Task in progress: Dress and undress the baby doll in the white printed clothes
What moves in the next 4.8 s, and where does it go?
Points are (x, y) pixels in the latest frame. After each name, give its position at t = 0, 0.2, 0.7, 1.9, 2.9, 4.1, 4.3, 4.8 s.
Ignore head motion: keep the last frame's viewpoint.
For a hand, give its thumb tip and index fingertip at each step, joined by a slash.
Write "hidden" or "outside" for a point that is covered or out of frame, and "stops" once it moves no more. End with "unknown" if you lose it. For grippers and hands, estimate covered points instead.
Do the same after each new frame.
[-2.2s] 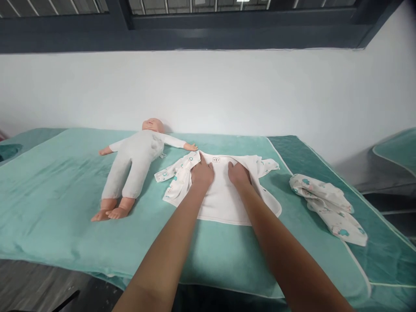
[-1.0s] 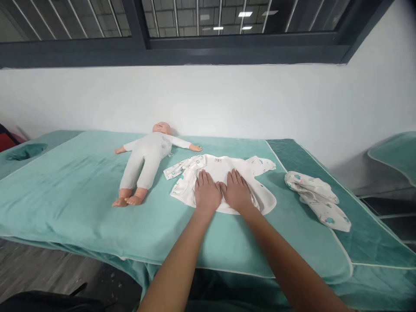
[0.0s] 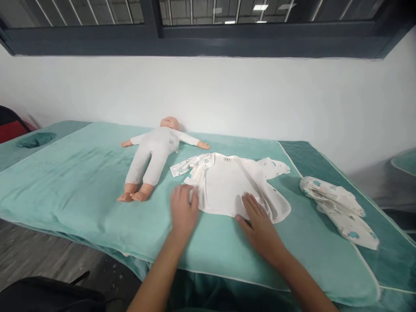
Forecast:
left hand: (194, 192)/(195, 190) (181, 178)/(175, 169) (173, 165)/(175, 157) (209, 201)/(213, 191) (178, 183)/(180, 184) (207, 192)/(208, 194) (206, 192)/(208, 192) (205, 191)/(206, 191)
right hand: (238, 217)/(241, 197) (223, 195)/(226, 181) (210, 160)/(212, 155) (220, 161)/(221, 158) (211, 159)/(210, 151) (207, 158)/(204, 154) (212, 162)/(210, 159) (264, 153)/(265, 149)

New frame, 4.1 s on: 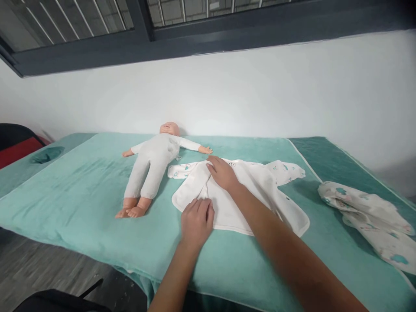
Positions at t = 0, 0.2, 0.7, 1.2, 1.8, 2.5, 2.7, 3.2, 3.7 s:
right hand: (209, 165)/(206, 160) (215, 169)/(213, 165) (273, 156)/(274, 151) (307, 166)/(308, 162) (271, 172)/(270, 165) (271, 169)/(276, 168) (271, 170)/(275, 165) (272, 177)/(271, 168) (276, 178)/(273, 170)

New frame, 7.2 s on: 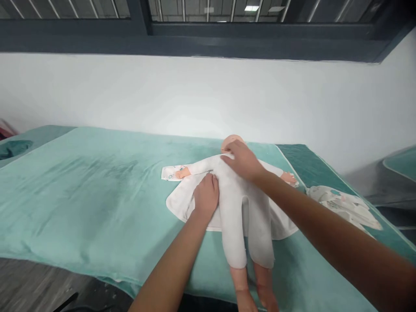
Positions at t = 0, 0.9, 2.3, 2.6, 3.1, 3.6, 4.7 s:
white printed baby shirt: (218, 208) (218, 201) (214, 199) (215, 199) (267, 210) (219, 192) (218, 188)
baby doll: (242, 192) (250, 194) (246, 193) (245, 192) (231, 193) stops
left hand: (213, 177)/(215, 182) (191, 170)/(191, 171) (199, 170)/(199, 174) (209, 164)/(209, 171) (218, 153)/(213, 160) (217, 164)/(217, 169) (206, 219)/(207, 207)
right hand: (224, 155)/(225, 152) (205, 168)/(207, 164) (267, 170)/(266, 167) (265, 168)/(261, 162) (250, 177)/(248, 162) (252, 177)/(248, 162) (252, 179)/(248, 165)

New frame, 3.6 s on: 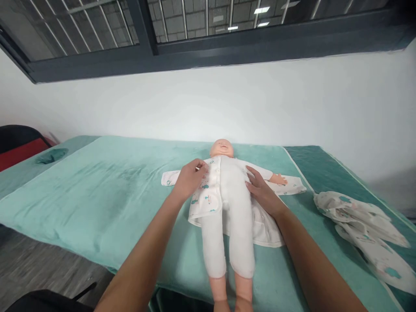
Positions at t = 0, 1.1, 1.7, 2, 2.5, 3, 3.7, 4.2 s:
white printed baby shirt: (211, 195) (212, 192) (212, 192) (213, 192) (214, 192) (214, 192) (214, 191) (256, 207)
left hand: (209, 168)/(209, 173) (198, 220)/(200, 209) (186, 201)/(190, 198) (171, 189)/(175, 176) (170, 183)/(171, 174) (163, 189)/(167, 178) (164, 189)/(168, 176) (232, 167)/(234, 163)
right hand: (246, 181)/(245, 166) (246, 183)/(246, 169) (246, 183)/(246, 169) (247, 183)/(246, 170) (246, 183)/(246, 170) (247, 183)/(246, 170) (274, 175)/(281, 171) (293, 174)/(293, 172)

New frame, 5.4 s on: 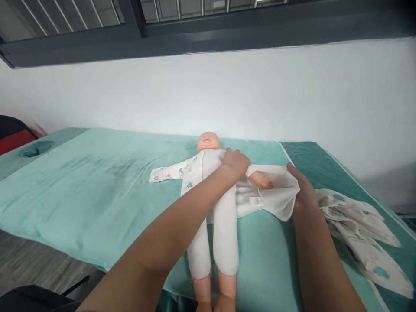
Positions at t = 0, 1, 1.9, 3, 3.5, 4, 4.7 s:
white printed baby shirt: (250, 192) (230, 182) (203, 184) (210, 186) stops
baby doll: (213, 195) (215, 196) (209, 203) stops
left hand: (240, 170)/(243, 170) (222, 157)/(230, 158) (181, 207)/(183, 199) (181, 226)/(184, 227) (181, 222)/(182, 230) (179, 219)/(180, 228) (180, 220)/(183, 224)
right hand: (288, 163)/(281, 175) (257, 196)/(241, 180) (235, 200)/(228, 191) (246, 229)/(242, 227) (218, 166)/(226, 161) (219, 157)/(216, 160) (201, 157)/(208, 162)

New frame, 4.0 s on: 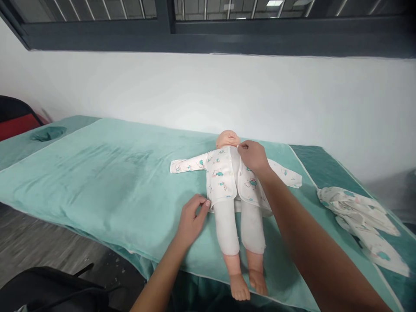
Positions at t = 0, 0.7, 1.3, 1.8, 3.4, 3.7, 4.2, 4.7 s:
white printed baby shirt: (233, 176) (233, 176) (234, 176) (234, 176) (241, 164) stops
baby doll: (236, 190) (236, 190) (236, 190) (236, 190) (239, 176) stops
left hand: (209, 203)/(209, 211) (210, 204)/(211, 208) (213, 207)/(217, 204) (207, 196)/(211, 198) (225, 154)/(228, 155) (206, 148)/(215, 149) (182, 150)/(184, 148) (189, 154)/(182, 149)
right hand: (242, 151)/(239, 153) (225, 150)/(231, 155) (236, 150)/(238, 151) (232, 149)/(235, 148) (259, 161)/(253, 159) (275, 158)/(263, 156) (299, 162)/(290, 158) (304, 165)/(307, 159)

